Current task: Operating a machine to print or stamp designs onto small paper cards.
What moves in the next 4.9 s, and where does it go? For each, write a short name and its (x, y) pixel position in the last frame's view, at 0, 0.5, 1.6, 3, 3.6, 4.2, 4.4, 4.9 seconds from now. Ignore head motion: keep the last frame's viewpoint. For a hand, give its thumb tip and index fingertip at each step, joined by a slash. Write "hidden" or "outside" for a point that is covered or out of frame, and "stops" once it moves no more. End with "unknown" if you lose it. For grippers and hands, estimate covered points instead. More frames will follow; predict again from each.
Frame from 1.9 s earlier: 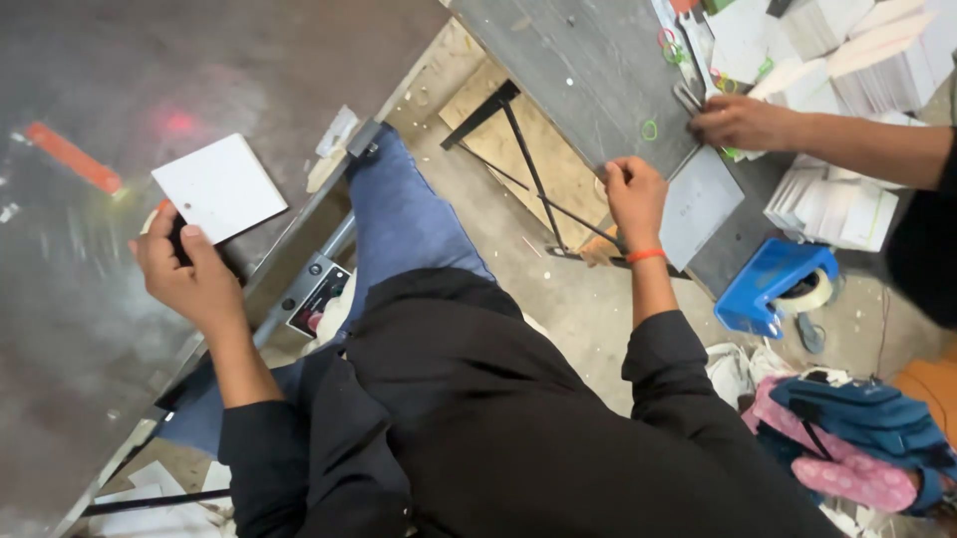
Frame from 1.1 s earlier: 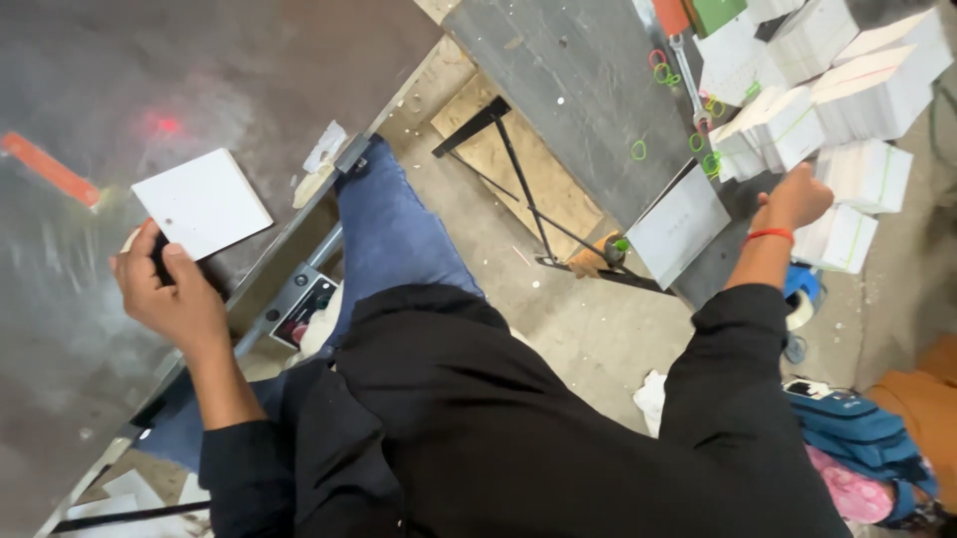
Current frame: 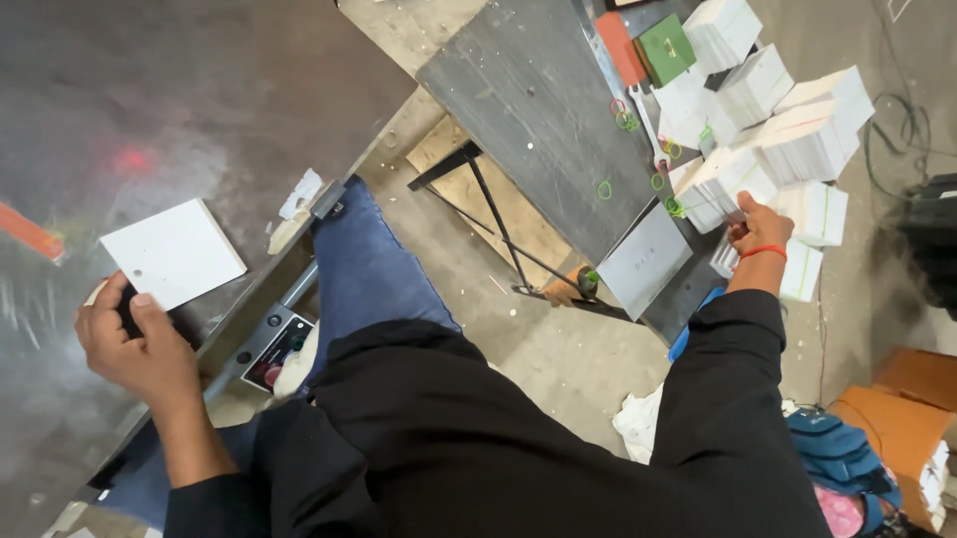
thick bundle of white cards: (721, 188) (728, 189) (735, 192) (596, 176) (350, 176) (251, 150) (264, 143) (273, 147)
green rubber band: hidden hidden hidden (587, 162) (354, 168) (241, 132) (261, 131) (269, 118)
left hand: (143, 313)/(133, 281) (141, 306)/(131, 280) (135, 316)/(117, 299) (121, 320)/(89, 291) (318, 176)/(268, 132) (292, 153)/(166, 142) (299, 157)/(186, 146) (311, 162)/(181, 133)
right hand: (739, 193)/(748, 205) (755, 190)/(770, 209) (762, 189)/(757, 188) (592, 163)/(631, 127) (360, 166)/(344, 102) (303, 175)/(304, 161) (312, 157)/(320, 158) (313, 119)/(322, 124)

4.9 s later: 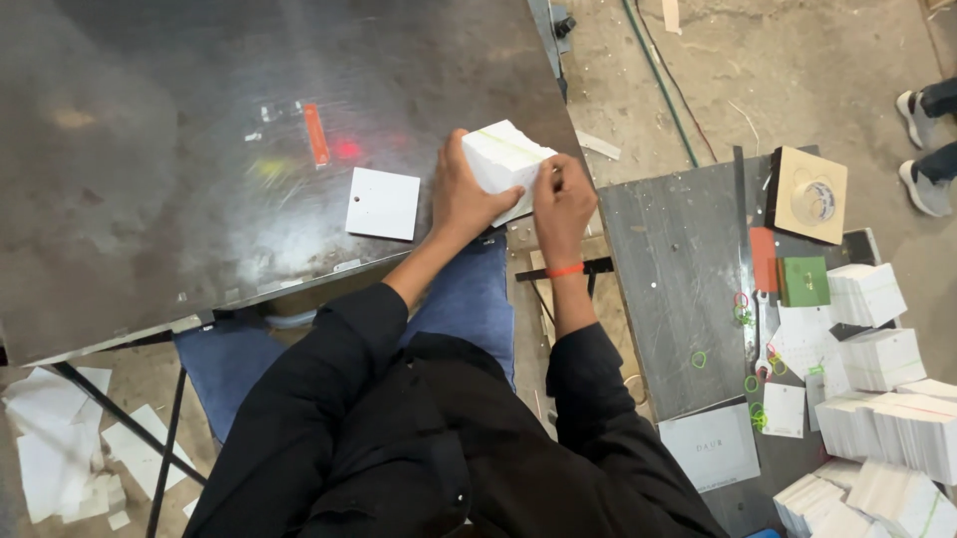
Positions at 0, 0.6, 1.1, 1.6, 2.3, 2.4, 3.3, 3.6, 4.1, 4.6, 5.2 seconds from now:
thick bundle of white cards: (507, 166) (527, 179) (574, 250) (567, 270) (603, 282) (611, 274) (726, 285) (717, 272) (706, 301) (648, 378) (648, 378)
green rubber band: (516, 149) (528, 145) (593, 231) (645, 285) hidden hidden hidden hidden hidden hidden hidden
small batch of white cards: hidden hidden hidden hidden hidden hidden hidden hidden hidden (716, 283) (397, 238)
left hand: (517, 189)/(460, 130) (512, 201)/(478, 148) (532, 243)/(548, 217) (519, 249)/(548, 247) (553, 267)/(554, 251) (561, 260)/(556, 238) (319, 197)/(319, 177) (323, 198)/(329, 185) (331, 191)/(337, 190) (334, 204)/(340, 200) (373, 231)/(370, 198)
right hand: (542, 164)/(543, 170) (558, 183)/(552, 180) (607, 249)/(606, 245) (654, 286)/(649, 285) (607, 296)/(603, 271) (604, 289)/(605, 261) (755, 317)/(757, 333) (741, 300)/(762, 332) (752, 305)/(763, 322) (738, 285)/(734, 297) (444, 242)/(450, 194)

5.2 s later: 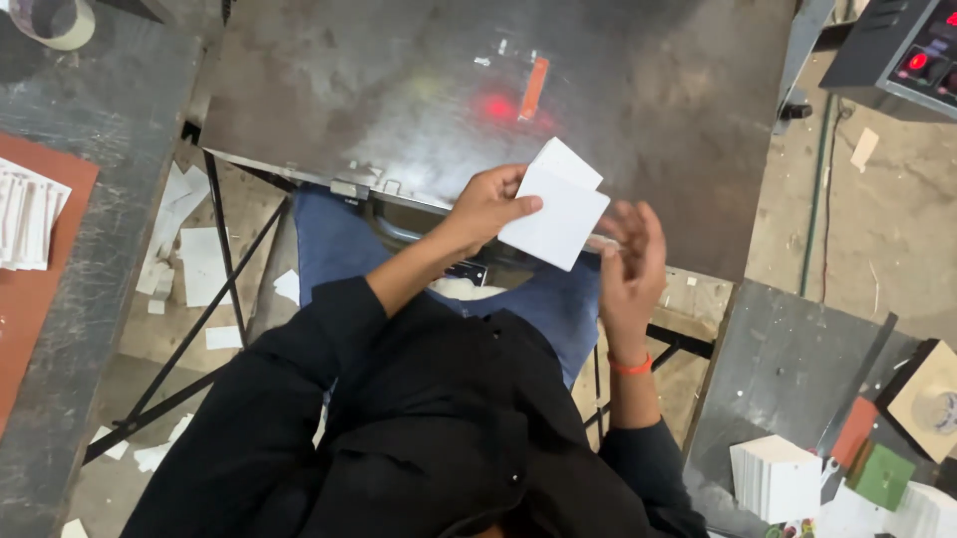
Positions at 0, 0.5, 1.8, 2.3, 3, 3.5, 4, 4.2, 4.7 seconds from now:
stack of white cards with punched hole: (565, 161) (566, 180) (538, 167) (550, 144) (564, 163) (553, 151) (559, 172) (556, 157) (557, 142)
small batch of white cards: (553, 218) (568, 174) hidden hidden hidden hidden hidden hidden hidden
left hand: (539, 201)/(548, 172) (551, 168)/(526, 172) (521, 200)/(533, 125) (534, 171)/(522, 108) (541, 201)/(539, 124) (537, 172)/(537, 105) (554, 196)/(530, 105) (519, 154)/(511, 94) (512, 130)/(535, 117)
right hand: (609, 244)/(640, 204) (583, 199)/(583, 202) (554, 199)/(573, 152) (554, 172)/(574, 131) (565, 190)/(594, 137) (630, 157)/(579, 120) (613, 183)/(606, 135) (619, 178)/(592, 127) (614, 133)/(600, 121)

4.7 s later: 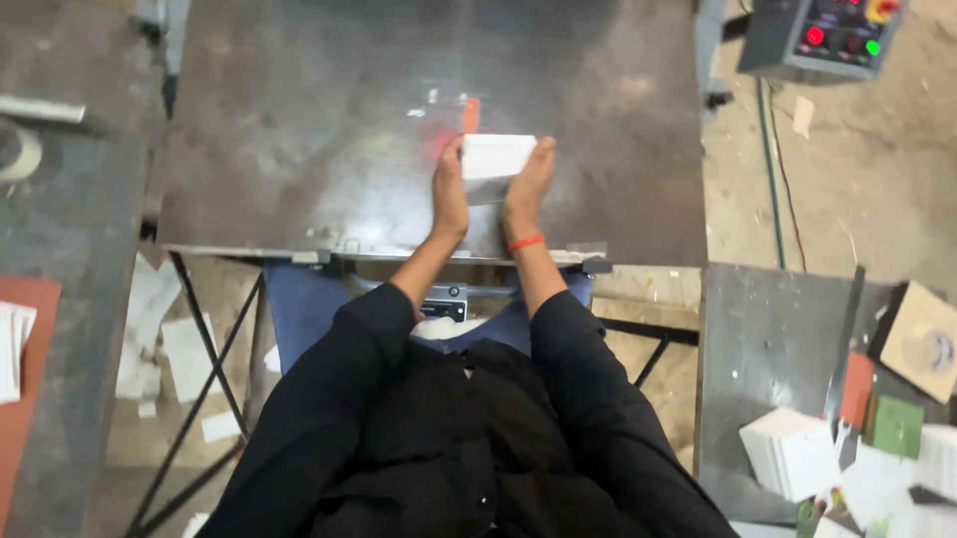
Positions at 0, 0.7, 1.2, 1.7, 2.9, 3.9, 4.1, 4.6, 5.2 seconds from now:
stack of white cards with punched hole: (496, 161) (502, 191) (502, 182) (503, 165) (502, 182) (750, 318) (757, 308) (754, 317) (754, 317)
left hand: (449, 158)/(471, 142) (469, 199)/(472, 152) (488, 210)/(475, 152) (495, 203)/(472, 148) (489, 184)/(473, 142) (510, 183)/(519, 177) stops
right hand: (548, 144)/(535, 135) (497, 210)/(535, 161) (505, 207)/(526, 166) (518, 193)/(535, 150) (519, 194)/(532, 157) (775, 334)/(754, 330) (781, 328)/(763, 322) (767, 324)/(759, 331) (831, 438)/(855, 472)

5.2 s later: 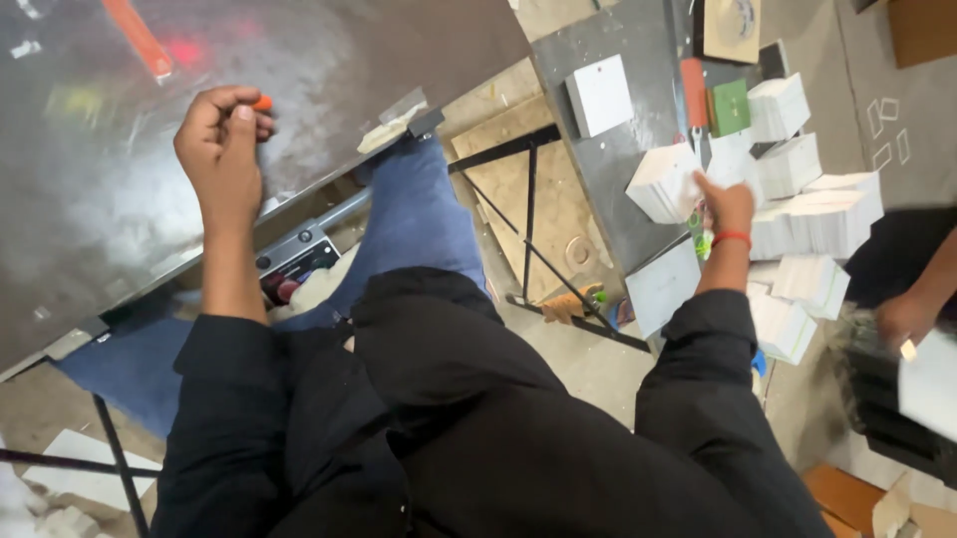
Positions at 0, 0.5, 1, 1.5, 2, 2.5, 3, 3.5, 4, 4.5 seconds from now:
stack of white cards: hidden hidden (679, 163) (562, 141) (236, 140) (217, 109) (184, 91) (195, 125) (184, 99) (191, 107)
left hand: (245, 103)/(252, 91) (235, 109)/(242, 97) (236, 112)/(246, 102) (287, 142)/(333, 160) (231, 183)/(166, 102) (222, 150)/(146, 82) (191, 101)/(87, 49) (247, 151)/(80, 86) (192, 117)/(104, 58) (228, 149)/(113, 79)
right hand: (702, 173)/(727, 191) (672, 175)/(677, 186) (676, 159)/(685, 168) (551, 180)/(584, 136) (297, 101)/(270, 22) (307, 35)/(238, 17) (215, 108)/(178, 31) (241, 135)/(212, 22) (217, 112)/(178, 30) (244, 129)/(210, 39)

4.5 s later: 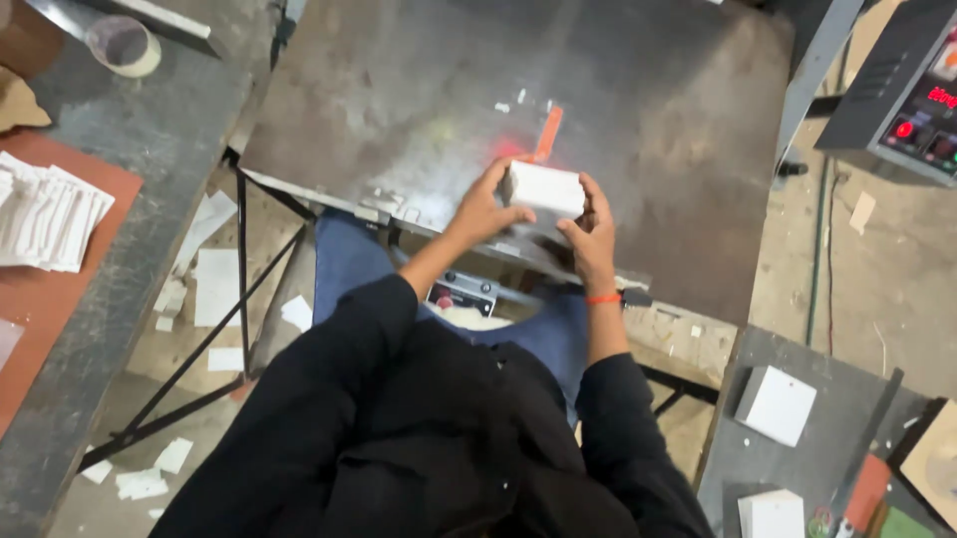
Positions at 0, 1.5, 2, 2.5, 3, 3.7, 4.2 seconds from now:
stack of white cards: (544, 191) (557, 195) (556, 197) (555, 195) (556, 192) (564, 192) (627, 250)
left hand: (540, 222)/(529, 155) (533, 213)/(528, 165) (537, 218)/(521, 161) (531, 209)/(527, 161) (522, 179)/(529, 155) (546, 197)/(539, 155) (585, 172)/(590, 174)
right hand: (556, 221)/(582, 174) (560, 217)/(585, 184) (566, 223)/(584, 187) (560, 221)/(579, 193) (608, 216)/(585, 175) (576, 211)/(591, 181) (662, 270)/(644, 257)

